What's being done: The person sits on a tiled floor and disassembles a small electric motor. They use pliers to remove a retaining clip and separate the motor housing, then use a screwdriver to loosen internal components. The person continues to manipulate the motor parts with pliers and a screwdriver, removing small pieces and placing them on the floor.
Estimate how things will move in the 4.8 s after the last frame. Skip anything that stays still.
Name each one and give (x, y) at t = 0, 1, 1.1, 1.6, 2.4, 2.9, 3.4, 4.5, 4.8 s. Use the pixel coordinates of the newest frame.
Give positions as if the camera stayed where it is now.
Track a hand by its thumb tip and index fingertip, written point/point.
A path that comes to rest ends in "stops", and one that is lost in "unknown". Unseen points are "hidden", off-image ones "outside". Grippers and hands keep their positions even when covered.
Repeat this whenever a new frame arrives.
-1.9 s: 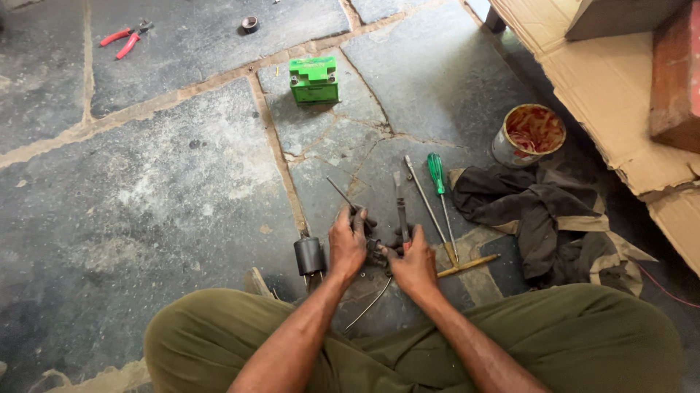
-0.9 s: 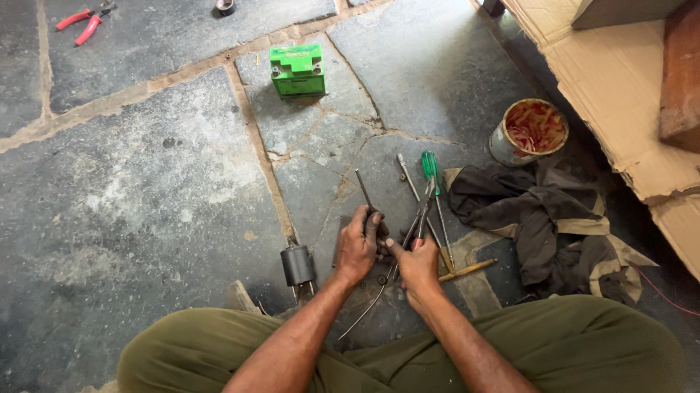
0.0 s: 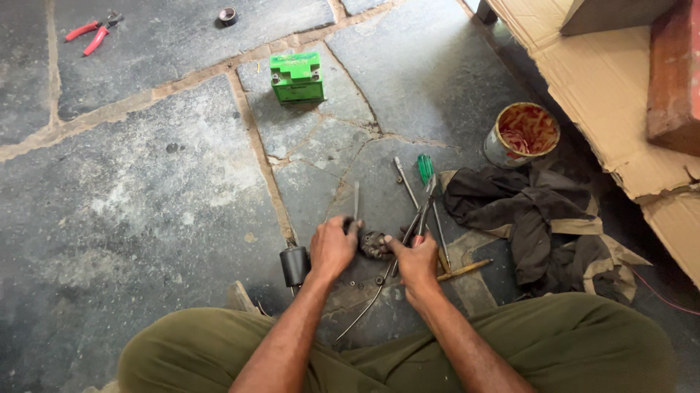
combination pliers with one red grip: (420, 222) (401, 237) (402, 231) (391, 234) (393, 239) (396, 226) (421, 230) (415, 234) (417, 235)
short straight metal rod: (357, 203) (373, 206) (372, 204) (367, 205) (366, 204) (366, 202) (365, 207) stops
left hand: (359, 222)/(351, 218) (378, 249)/(369, 221) (376, 249)/(370, 223) (375, 248)/(367, 228) (376, 248)/(370, 226) (374, 248)/(367, 227) (365, 250)/(357, 216) (358, 247)/(348, 234) (367, 240)/(349, 233)
right hand: (387, 238)/(400, 233) (402, 261)/(412, 252) (401, 263)/(411, 250) (395, 258)/(405, 251) (394, 255)/(404, 250) (399, 257)/(407, 250) (412, 250)/(427, 247) (407, 261)/(426, 245) (402, 254)/(419, 239)

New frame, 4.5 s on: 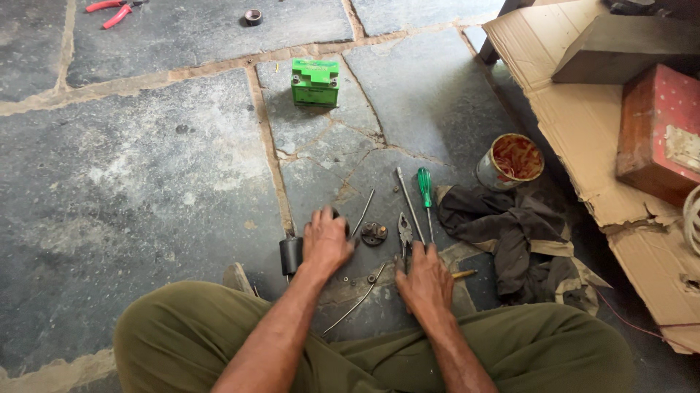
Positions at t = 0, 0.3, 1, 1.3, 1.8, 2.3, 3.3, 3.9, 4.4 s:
small dark motor end cap with studs: (374, 234) (374, 234) (374, 234) (376, 232) (375, 241) (371, 260) stops
short straight metal rod: (363, 213) (363, 213) (433, 236) (433, 236) (435, 235) (432, 234) (434, 234) (427, 235) (426, 234)
black cylindrical motor housing: (291, 255) (291, 255) (291, 255) (291, 255) (291, 255) (291, 255) (344, 232) stops
left hand: (351, 244)/(342, 232) (361, 239)/(344, 231) (373, 238)/(362, 198) (368, 250)/(374, 218) (376, 257)/(373, 225) (383, 256)/(366, 218) (345, 207)/(352, 231) (342, 205)/(351, 230) (343, 202)/(349, 220)
right hand: (397, 261)/(416, 248) (395, 253)/(410, 242) (439, 227)/(429, 240) (439, 228)/(427, 240) (440, 228)/(428, 237) (437, 227)/(425, 234) (437, 227)/(426, 237) (431, 229)/(421, 239) (426, 229)/(418, 238)

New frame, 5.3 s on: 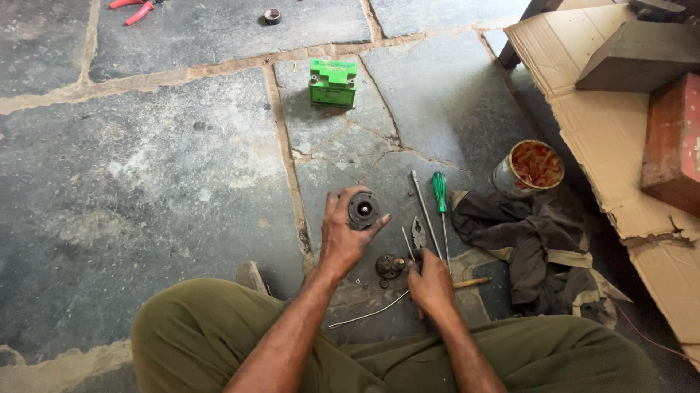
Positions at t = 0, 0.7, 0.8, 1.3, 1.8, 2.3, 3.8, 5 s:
combination pliers with one red grip: (419, 240) (417, 250) (418, 250) (411, 248) (397, 265) (398, 267) (419, 231) (424, 243)
black cylindrical motor housing: (362, 210) (363, 213) (362, 211) (358, 208) (359, 207) (362, 209) (355, 207) (399, 239)
left hand: (388, 221)/(367, 192) (373, 217)/(367, 192) (371, 215)/(367, 192) (365, 213)/(367, 192) (365, 213)/(368, 192) (368, 216)/(373, 197) (355, 217)/(362, 191) (392, 249)/(401, 223)
right hand: (412, 262)/(416, 253) (415, 284)/(435, 250) (421, 285)/(443, 250) (413, 288)/(408, 279) (404, 293)/(393, 293) (407, 292)/(396, 295) (433, 271)/(440, 252) (405, 256)/(410, 245)

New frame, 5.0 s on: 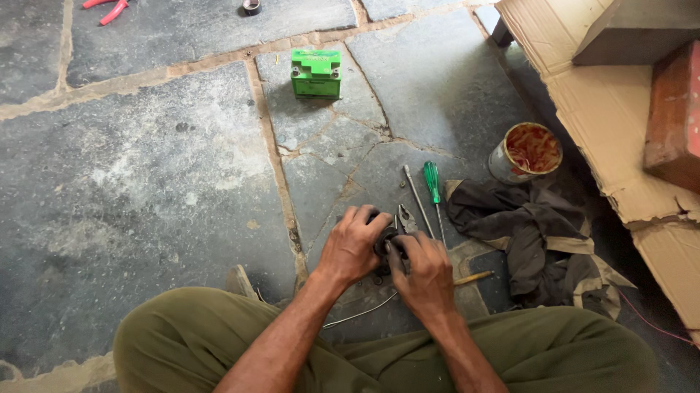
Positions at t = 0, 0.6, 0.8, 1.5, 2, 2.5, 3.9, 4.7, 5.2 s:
small dark motor end cap with studs: (381, 263) (381, 263) (381, 263) (381, 263) (381, 263) (381, 263) (369, 245) (371, 236) (373, 237)
short straight metal rod: (397, 222) (397, 222) (397, 222) (397, 222) (397, 222) (407, 237) (455, 204) (436, 212) (428, 214)
black cylindrical motor housing: (383, 236) (383, 236) (382, 236) (361, 228) (324, 228) (321, 234) stops
left hand: (380, 244)/(388, 217) (378, 243)/(387, 216) (375, 242)/(386, 215) (361, 237)/(359, 216) (336, 239)/(312, 228) (374, 278)/(372, 235) (370, 255)/(377, 233) (369, 246)/(377, 222) (369, 247)/(378, 224)
right hand: (393, 251)/(397, 240) (391, 248)/(396, 238) (391, 247)/(397, 240) (418, 229)/(423, 222) (414, 264)/(420, 247) (405, 276)/(405, 253) (423, 219)/(422, 219) (399, 228)/(400, 229) (398, 231)/(399, 233)

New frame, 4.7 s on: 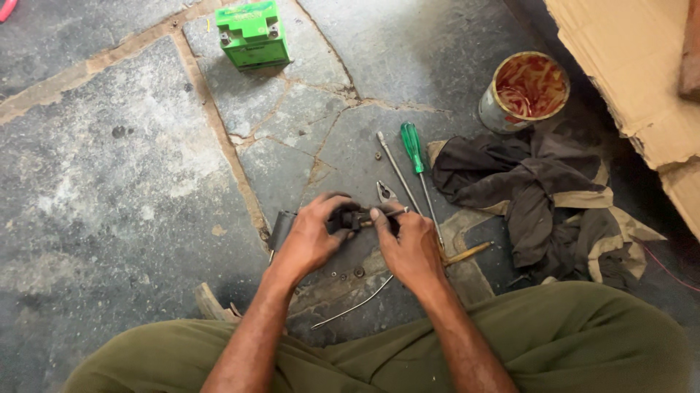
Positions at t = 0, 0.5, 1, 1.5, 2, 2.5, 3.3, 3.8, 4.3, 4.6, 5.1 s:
small dark motor end cap with studs: (350, 219) (352, 220) (358, 226) (360, 229) (349, 213) (350, 219) (355, 217) (359, 222) (364, 226) (359, 222) (359, 221)
short straight metal rod: (388, 214) (384, 214) (387, 214) (392, 217) (402, 208) (402, 204) (384, 211) (393, 207) (385, 205) (379, 185) (369, 183)
left hand: (348, 233)/(352, 204) (347, 235)/(353, 206) (359, 230)/(364, 208) (366, 229)/(372, 214) (359, 226)/(349, 200) (351, 218)/(356, 199) (359, 222)/(357, 192) (360, 208)/(354, 189) (366, 218)/(376, 194) (360, 207)/(366, 195) (362, 205)/(361, 194)
right hand: (375, 211)/(380, 210) (375, 214)/(379, 213) (378, 214)/(382, 209) (381, 214)/(385, 209) (387, 201)/(395, 201) (388, 201)/(392, 202) (380, 207)/(382, 200) (384, 203)/(387, 201) (377, 213)/(381, 203) (393, 229)/(412, 202) (403, 244)/(421, 212)

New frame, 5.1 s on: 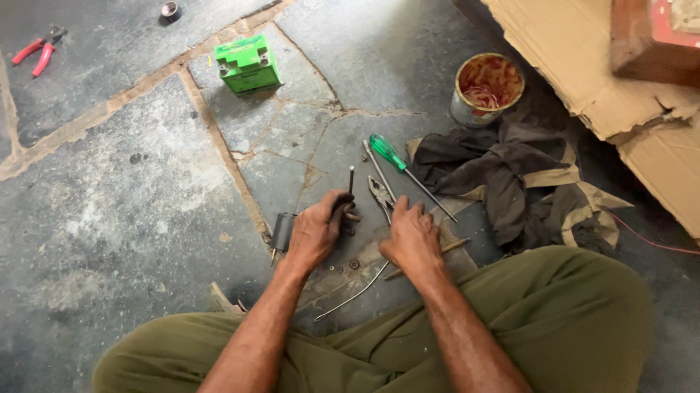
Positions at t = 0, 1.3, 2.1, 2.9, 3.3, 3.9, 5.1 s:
combination pliers with one red grip: (384, 201) (389, 185) (372, 187) (398, 180) (411, 166) (415, 164) (503, 126)
short straight metal rod: (351, 184) (362, 187) (355, 190) (315, 177) (322, 175) (340, 181) (350, 187)
left hand: (347, 205)/(346, 196) (348, 208)/(352, 195) (334, 214)/(345, 197) (329, 201)/(328, 195) (330, 198)/(331, 195) (335, 205)/(340, 201) (333, 211)/(334, 202)
right hand: (392, 239)/(406, 209) (383, 201)/(394, 199) (382, 228)/(388, 172) (391, 216)/(406, 167) (397, 203)/(411, 158) (397, 200)/(412, 157) (413, 204)/(432, 162)

